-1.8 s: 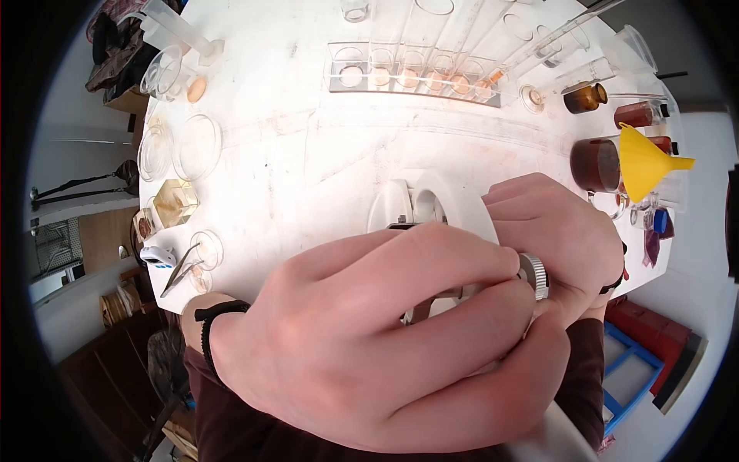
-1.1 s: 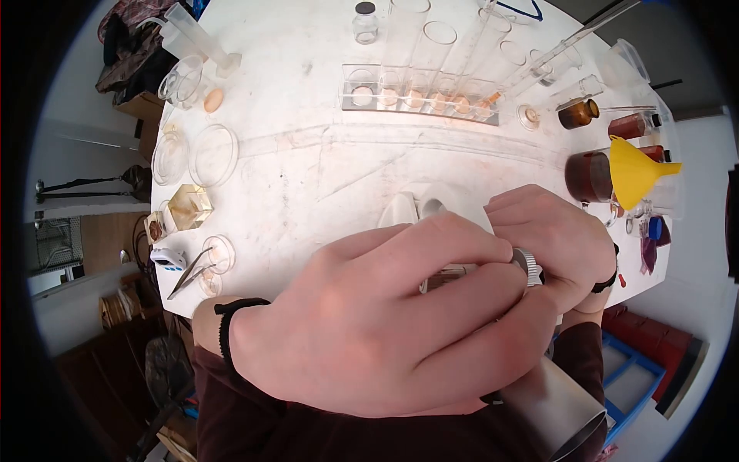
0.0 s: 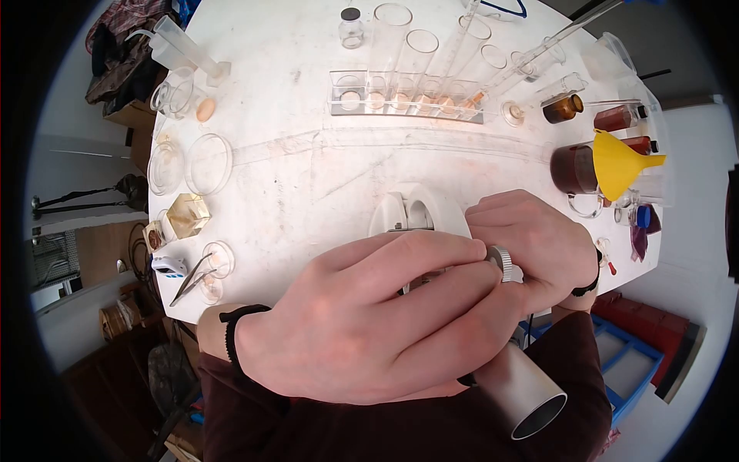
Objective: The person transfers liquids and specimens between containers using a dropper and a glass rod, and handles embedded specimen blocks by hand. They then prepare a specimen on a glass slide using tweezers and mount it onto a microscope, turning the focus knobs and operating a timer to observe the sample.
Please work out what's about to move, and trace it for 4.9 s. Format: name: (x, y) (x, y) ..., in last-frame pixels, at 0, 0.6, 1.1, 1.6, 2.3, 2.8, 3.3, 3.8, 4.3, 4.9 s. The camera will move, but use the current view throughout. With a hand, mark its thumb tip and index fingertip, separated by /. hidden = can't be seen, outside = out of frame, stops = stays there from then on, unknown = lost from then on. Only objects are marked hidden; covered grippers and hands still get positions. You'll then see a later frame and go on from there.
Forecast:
white and silver microscope: (439, 263) (436, 265) (436, 267) (436, 259) (434, 258) (436, 261) (442, 262) (442, 286) stops
left hand: (478, 349)/(498, 295) (484, 340)/(499, 294) (485, 339)/(499, 294) (485, 357)/(495, 296) (483, 352)/(492, 296) (480, 346)/(498, 296) (488, 377)/(498, 289) (343, 93)/(337, 55) (358, 105)/(350, 69) (361, 98)/(346, 45)
right hand: (489, 298)/(474, 259) (482, 297)/(473, 259) (490, 180)/(498, 166) (476, 167)/(489, 162) (475, 160)/(489, 157) (475, 150)/(489, 145) (501, 150)/(510, 131) (496, 149)/(511, 139) (495, 156)/(504, 132) (508, 201)/(509, 157)

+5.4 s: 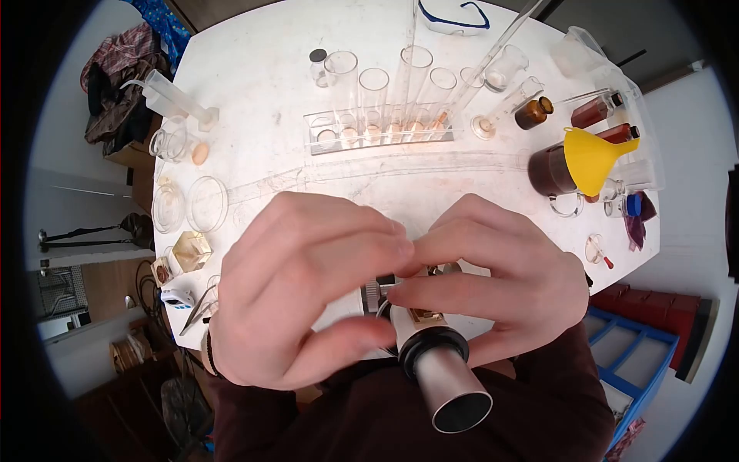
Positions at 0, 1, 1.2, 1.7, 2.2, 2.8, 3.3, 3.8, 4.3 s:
white and silver microscope: (420, 310) (419, 300) (418, 299) (418, 294) (431, 302) (434, 301) (430, 300) (427, 301) (433, 300)
left hand: (401, 335)/(383, 244) (451, 327)/(452, 303) (455, 333)/(453, 301) (437, 344)/(452, 298) (96, 337)/(67, 242) (117, 363)/(93, 299) (129, 352)/(116, 293) (140, 327)/(135, 254) (143, 356)/(133, 299)
right hand: (439, 360)/(409, 297) (408, 286)/(389, 246) (408, 290)/(390, 250) (418, 308)/(390, 261) (403, 345)/(391, 271) (396, 347)/(389, 270) (388, 347)/(389, 267) (384, 359)/(383, 270) (390, 352)/(386, 268)

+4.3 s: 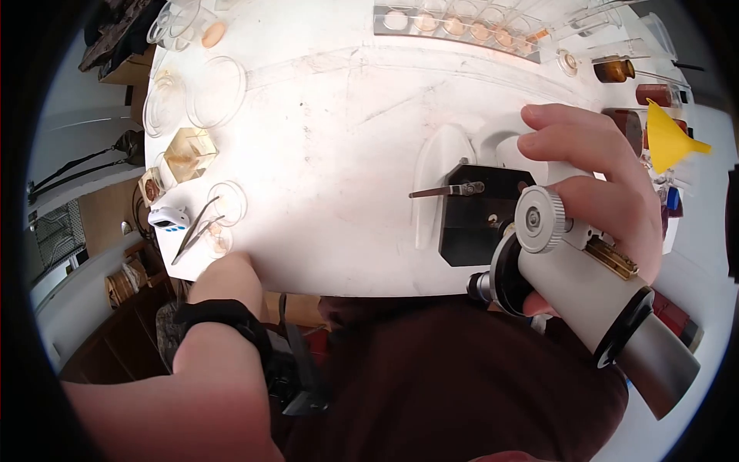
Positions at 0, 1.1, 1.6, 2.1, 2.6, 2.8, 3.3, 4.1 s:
white and silver microscope: (548, 243) (551, 242) (551, 241) (551, 242) (551, 242) (555, 244) (561, 253) (562, 266)
right hand: (512, 314)/(557, 193) (524, 313)/(561, 194) (522, 316)/(557, 194) (522, 316)/(558, 196) (522, 310)/(556, 196) (525, 307)/(565, 194) (533, 304)/(560, 203) (554, 252)/(555, 188)

